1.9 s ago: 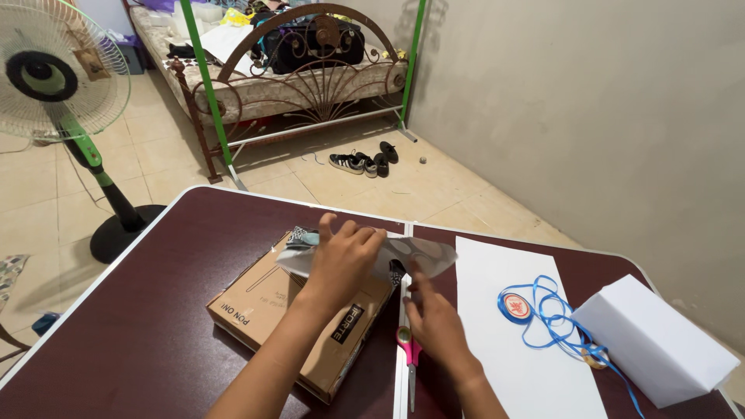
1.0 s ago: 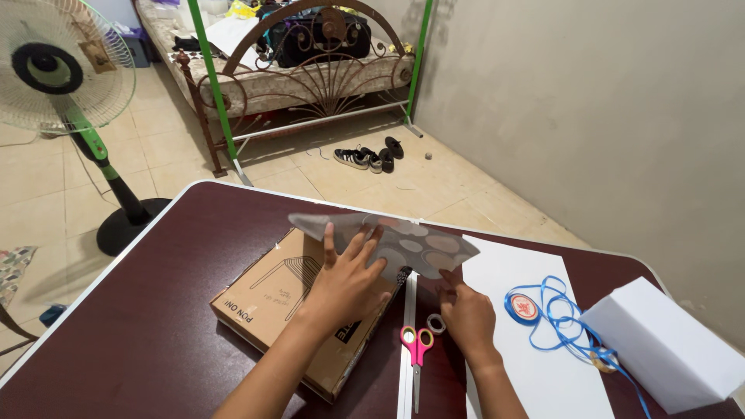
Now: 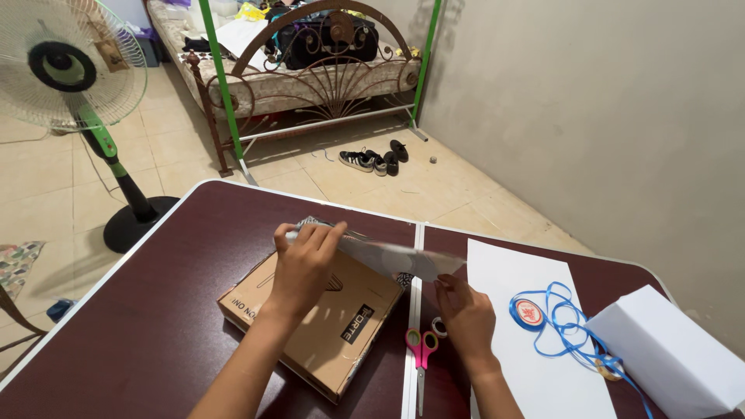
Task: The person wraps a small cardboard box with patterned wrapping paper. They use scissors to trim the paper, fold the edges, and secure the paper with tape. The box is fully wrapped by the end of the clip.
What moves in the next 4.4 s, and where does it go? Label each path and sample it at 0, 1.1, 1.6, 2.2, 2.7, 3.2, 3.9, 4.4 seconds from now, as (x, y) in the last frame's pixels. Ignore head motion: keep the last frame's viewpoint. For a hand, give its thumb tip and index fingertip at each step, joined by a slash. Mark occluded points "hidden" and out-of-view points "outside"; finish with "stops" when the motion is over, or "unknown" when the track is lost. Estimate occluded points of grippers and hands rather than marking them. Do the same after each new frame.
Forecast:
patterned wrapping paper: (375, 254) (326, 297) (323, 300) (328, 302) (330, 302) (334, 302) (334, 300) (339, 295)
left hand: (323, 246)/(341, 226) (264, 307)/(280, 291) (261, 314)/(272, 300) (275, 339)/(280, 321) (288, 362)/(292, 341) (311, 369)/(308, 350) (319, 373)/(301, 335) (318, 372)/(301, 340)
right hand: (436, 285)/(440, 279) (399, 374)/(423, 378) (363, 407)/(358, 389) (349, 389)/(369, 338) (378, 371)/(379, 341) (371, 368)/(370, 331) (358, 355)/(350, 328) (433, 298)/(447, 274)

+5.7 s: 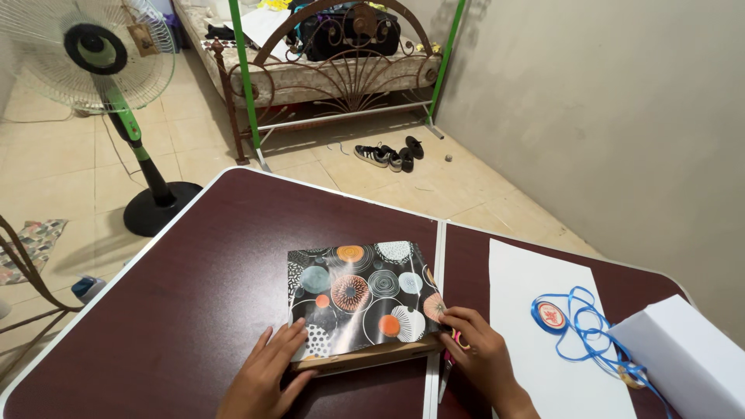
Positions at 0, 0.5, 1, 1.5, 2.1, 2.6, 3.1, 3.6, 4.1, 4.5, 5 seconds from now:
brown cardboard box: (363, 311) (353, 304) (345, 309) (344, 314) (346, 312) (341, 312) (341, 307) (343, 292) stops
patterned wrapping paper: (363, 298) (353, 288) (347, 279) (347, 291) (349, 290) (343, 289) (342, 286) (345, 273) stops
left hand: (316, 379)/(308, 332) (292, 345)/(292, 301) (367, 378)/(352, 318) (369, 373)/(368, 352) (367, 375)/(375, 365) (366, 375)/(373, 365) (358, 370)/(364, 362) (331, 348)/(337, 345) stops
right hand: (442, 337)/(444, 317) (419, 354)/(419, 332) (396, 364)/(395, 341) (412, 369)/(410, 357) (420, 360)/(414, 347) (436, 290)/(422, 278) (436, 300)/(421, 285) (410, 316)/(398, 305) (404, 328)/(397, 318) (392, 338)/(389, 327) (385, 360)/(374, 341)

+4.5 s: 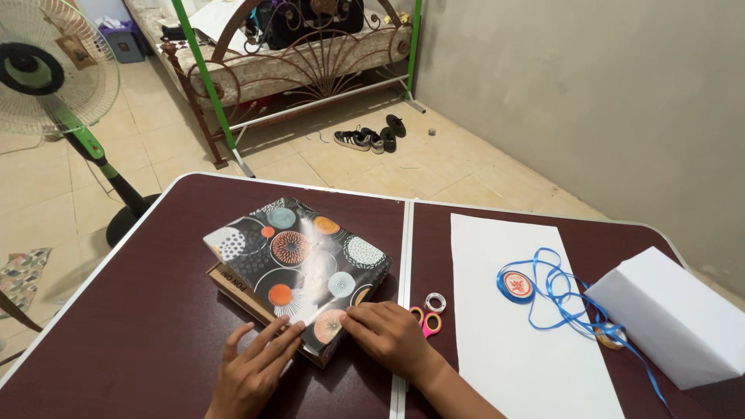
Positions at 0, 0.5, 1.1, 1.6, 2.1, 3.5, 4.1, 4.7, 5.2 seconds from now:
brown cardboard box: (298, 286) (297, 285) (302, 287) (305, 285) (313, 278) (322, 284) stops
patterned wrapping paper: (299, 269) (298, 268) (302, 269) (308, 268) (314, 261) (321, 270) stops
left hand: (291, 349)/(299, 339) (291, 348)/(299, 337) (297, 345)/(309, 336) (318, 340)/(330, 331) (350, 322)/(357, 302) (258, 259)/(248, 254) (270, 310)/(263, 284) (280, 349)/(271, 304) (266, 344)/(263, 309)
right hand: (350, 327)/(344, 317) (342, 351)/(326, 333) (334, 357)/(323, 349) (350, 351)/(350, 335) (387, 328)/(373, 306) (391, 315)/(391, 291) (391, 316)/(391, 292) (395, 317)/(400, 289) (403, 313)/(398, 287)

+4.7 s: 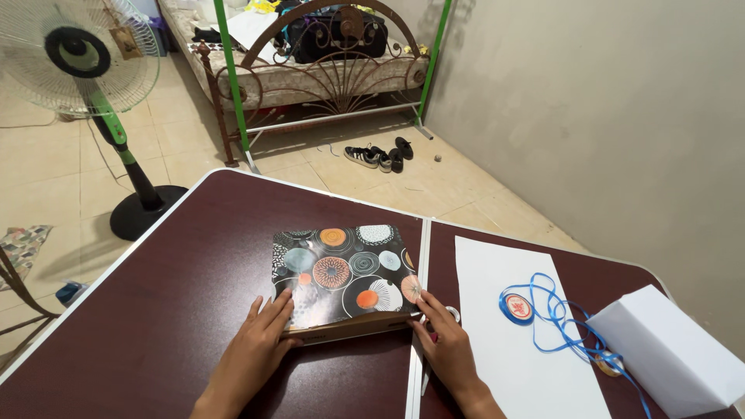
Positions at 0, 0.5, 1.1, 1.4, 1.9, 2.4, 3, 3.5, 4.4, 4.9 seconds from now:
brown cardboard box: (343, 287) (344, 287) (340, 285) (339, 282) (340, 285) (337, 285) (326, 285) (318, 287) (313, 280) (306, 277)
patterned wrapping paper: (343, 275) (344, 274) (340, 272) (339, 270) (340, 271) (338, 272) (328, 273) (320, 277) (313, 270) (308, 268)
left hand: (301, 344)/(296, 300) (287, 339)/(287, 304) (280, 336)/(280, 300) (276, 332)/(277, 299) (278, 330)/(284, 297) (258, 307)/(274, 279) (281, 318)/(290, 266) (260, 297)/(286, 264) (248, 265)/(279, 245) (246, 244)/(279, 223)
right hand: (412, 326)/(419, 299) (421, 322)/(419, 297) (417, 314)/(413, 303) (413, 321)/(410, 307) (398, 327)/(403, 318) (369, 346)/(378, 334) (342, 360)/(346, 348) (386, 319)/(402, 289) (374, 318)/(381, 283) (346, 347)/(352, 317)

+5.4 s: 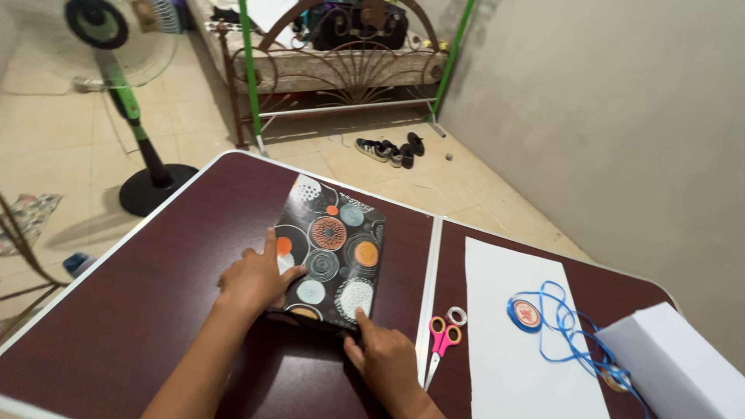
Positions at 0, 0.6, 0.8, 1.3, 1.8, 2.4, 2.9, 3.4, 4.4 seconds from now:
brown cardboard box: (324, 258) (330, 269) (334, 268) (336, 260) (338, 261) (335, 262) (339, 258) stops
patterned wrapping paper: (325, 249) (330, 260) (333, 259) (335, 252) (337, 252) (335, 254) (340, 249) stops
left hand: (307, 268)/(269, 228) (304, 269)/(291, 240) (309, 267)/(296, 240) (314, 264)/(298, 240) (314, 260)/(303, 241) (307, 262)/(305, 253) (311, 292)/(303, 275) (314, 316)/(312, 271) (329, 310)/(334, 298)
right hand: (346, 340)/(359, 312) (340, 348)/(348, 320) (351, 341)/(354, 312) (374, 333)/(380, 313) (383, 336)/(379, 314) (367, 324)/(368, 313) (367, 317)/(365, 304) stops

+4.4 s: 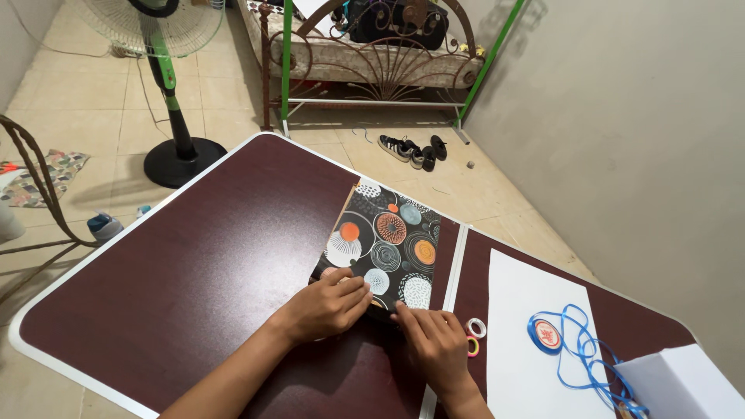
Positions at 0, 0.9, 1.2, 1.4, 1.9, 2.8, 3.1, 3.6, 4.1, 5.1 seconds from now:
left hand: (361, 304)/(367, 292) (324, 292)/(338, 281) (314, 286)/(326, 274) (313, 284)/(322, 276) (311, 281)/(321, 273) (306, 286)/(320, 275) (319, 298)/(326, 285) (320, 297)/(323, 286) (320, 299)/(321, 287) (317, 295)/(328, 284)
right hand: (401, 318)/(399, 304) (402, 320)/(398, 306) (401, 320)/(402, 308) (400, 321)/(402, 309) (406, 320)/(403, 308) (417, 325)/(413, 317) (421, 322)/(419, 313) (396, 316)/(397, 305) (383, 312)/(381, 299) (367, 303)/(366, 291)

